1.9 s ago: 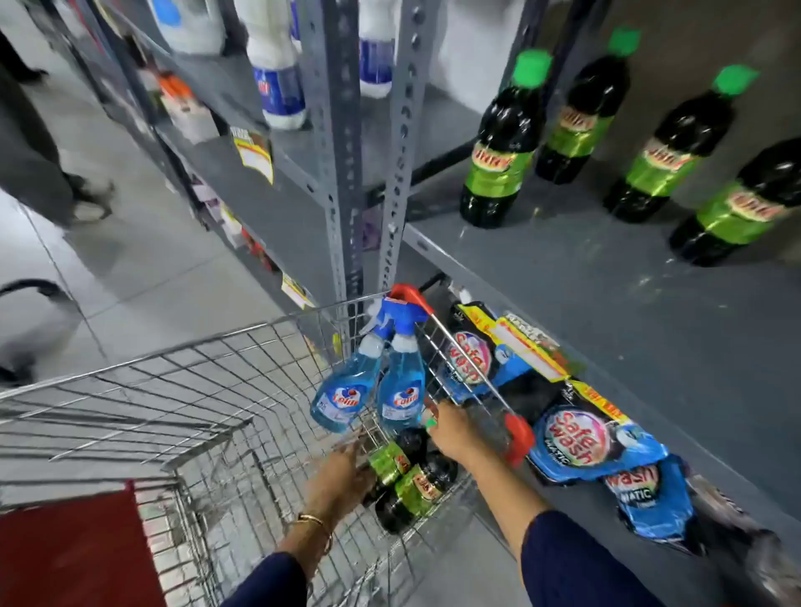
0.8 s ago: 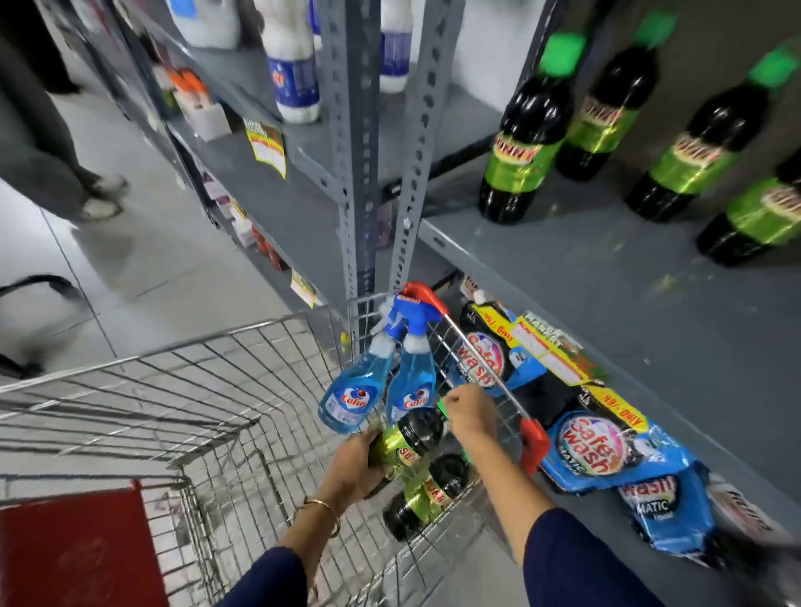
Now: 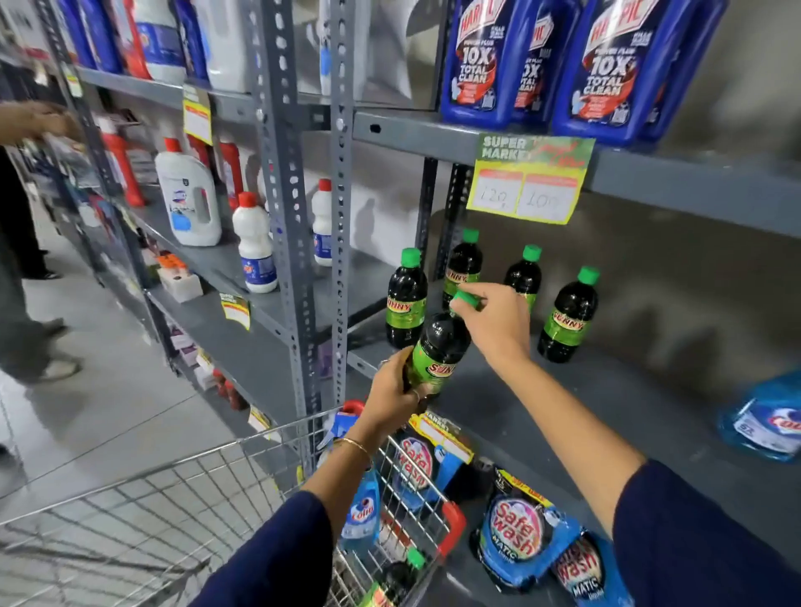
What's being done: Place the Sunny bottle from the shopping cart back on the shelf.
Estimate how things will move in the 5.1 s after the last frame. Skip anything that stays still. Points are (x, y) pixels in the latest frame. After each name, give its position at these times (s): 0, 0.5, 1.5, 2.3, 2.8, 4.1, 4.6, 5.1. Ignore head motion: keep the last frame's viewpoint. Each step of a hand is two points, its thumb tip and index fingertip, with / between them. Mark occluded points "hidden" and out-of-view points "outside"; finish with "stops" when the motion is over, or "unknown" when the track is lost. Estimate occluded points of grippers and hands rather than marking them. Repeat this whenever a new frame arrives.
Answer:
dark Sunny bottle with green cap: (437, 353) (473, 329) (479, 327) stops
dark Sunny bottle with green cap: (392, 584) (392, 584) (392, 584) (378, 605) (363, 579) (537, 364) (543, 358) (539, 368)
left hand: (427, 391)/(421, 355) (464, 357)/(462, 333) (340, 496)/(338, 477) outside outside/(342, 594) (540, 405)/(520, 379) (518, 424)/(508, 377) (357, 476)/(344, 444)
right hand: (453, 301)/(459, 283) (474, 285)/(482, 270) (387, 465)/(373, 458) (404, 551)/(404, 547) (403, 528)/(394, 521) (552, 332)/(541, 308) (565, 329)/(552, 290) (409, 390)/(392, 381)

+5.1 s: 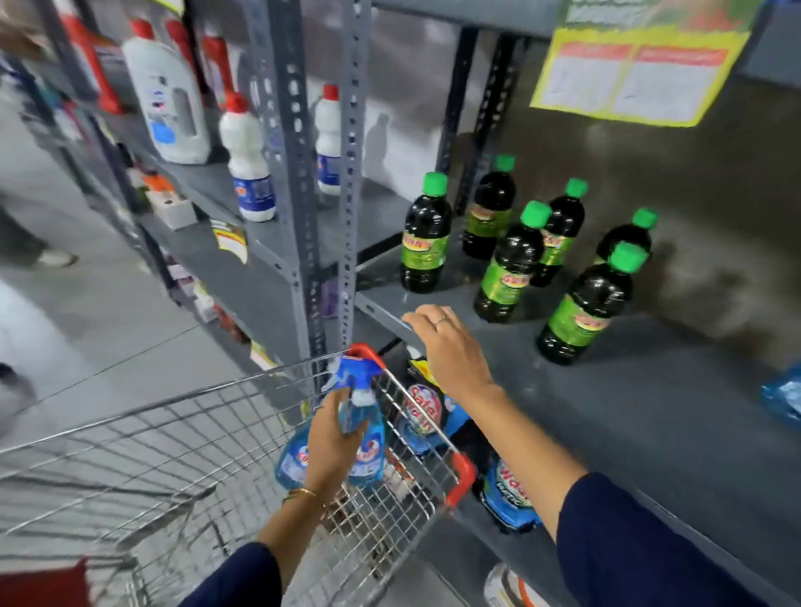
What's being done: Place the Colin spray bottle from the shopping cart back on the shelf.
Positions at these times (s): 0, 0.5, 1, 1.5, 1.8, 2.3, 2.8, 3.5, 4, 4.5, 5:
blue Colin spray bottle: (365, 432) (360, 428) (373, 427) (382, 442) (438, 438) (743, 432) outside outside outside stops
blue Colin spray bottle: (300, 451) (300, 451) (300, 451) (300, 451) (300, 451) (300, 451) (300, 451) (300, 451) (300, 451) (300, 451) (321, 431)
left hand: (366, 424)/(353, 390) (355, 461)/(340, 442) (375, 440)/(361, 421) (388, 457)/(370, 441) (445, 447)/(422, 438) (767, 451)/(716, 423) outside outside (773, 459)/(753, 428) (434, 408)/(429, 413) (322, 422)/(308, 407)
right hand: (432, 339)/(411, 327) (367, 382)/(361, 355) (383, 371)/(386, 363) (399, 380)/(399, 372) (479, 343)/(472, 330) outside outside outside outside (584, 342)/(566, 313) (372, 374)/(360, 355)

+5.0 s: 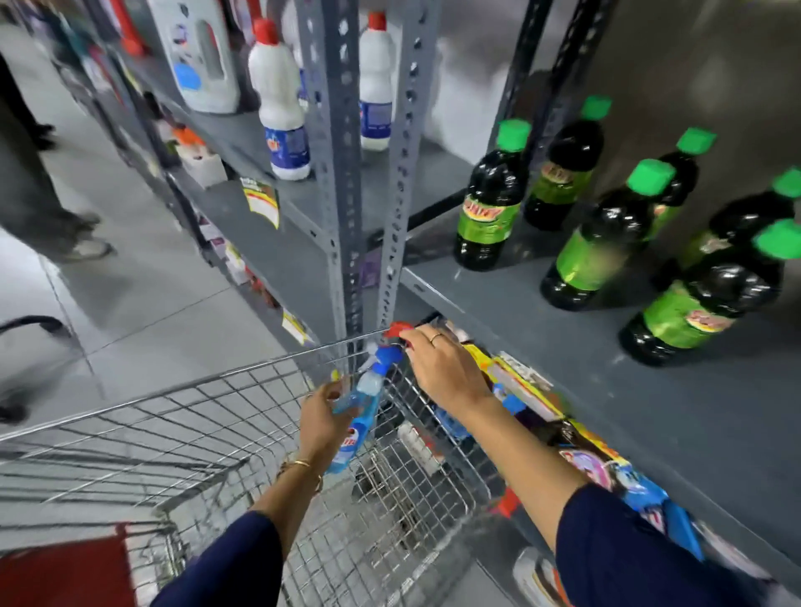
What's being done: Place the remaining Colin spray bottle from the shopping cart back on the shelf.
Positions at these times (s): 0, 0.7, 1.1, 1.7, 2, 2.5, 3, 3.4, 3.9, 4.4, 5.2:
blue Colin spray bottle: (357, 415) (361, 412) (356, 430) (516, 430) outside outside outside outside outside stops
left hand: (360, 410)/(344, 392) (364, 424)/(351, 403) (355, 448)/(347, 420) (528, 461)/(493, 399) outside outside outside outside outside outside outside
right hand: (417, 362)/(405, 341) (389, 364)/(389, 345) (372, 377)/(376, 367) (605, 334)/(606, 303) outside outside outside outside outside outside outside

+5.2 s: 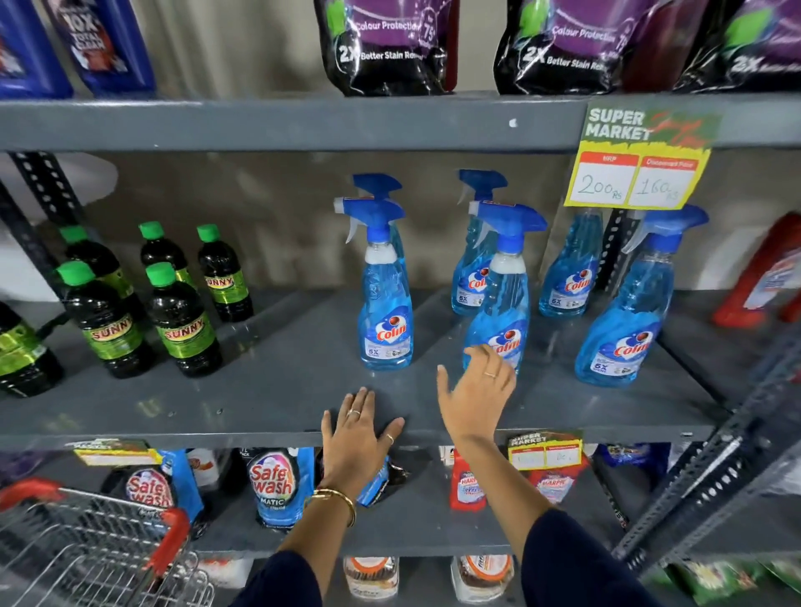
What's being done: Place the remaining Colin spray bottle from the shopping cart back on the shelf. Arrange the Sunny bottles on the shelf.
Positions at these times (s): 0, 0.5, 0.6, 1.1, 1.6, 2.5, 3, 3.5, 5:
left hand: (398, 414)/(369, 386) (324, 417)/(296, 387) (322, 418)/(294, 386) (323, 418)/(295, 388) (289, 416)/(263, 390) (158, 428)/(131, 390) (161, 432)/(136, 389) (161, 430)/(133, 388) (98, 424)/(33, 395)
right hand: (447, 365)/(471, 349) (357, 354)/(412, 325) (352, 346)/(415, 324) (353, 359)/(418, 338) (336, 366)/(381, 332) (179, 368)/(218, 328) (165, 372)/(206, 332) (160, 380)/(203, 346) (75, 376)/(124, 344)

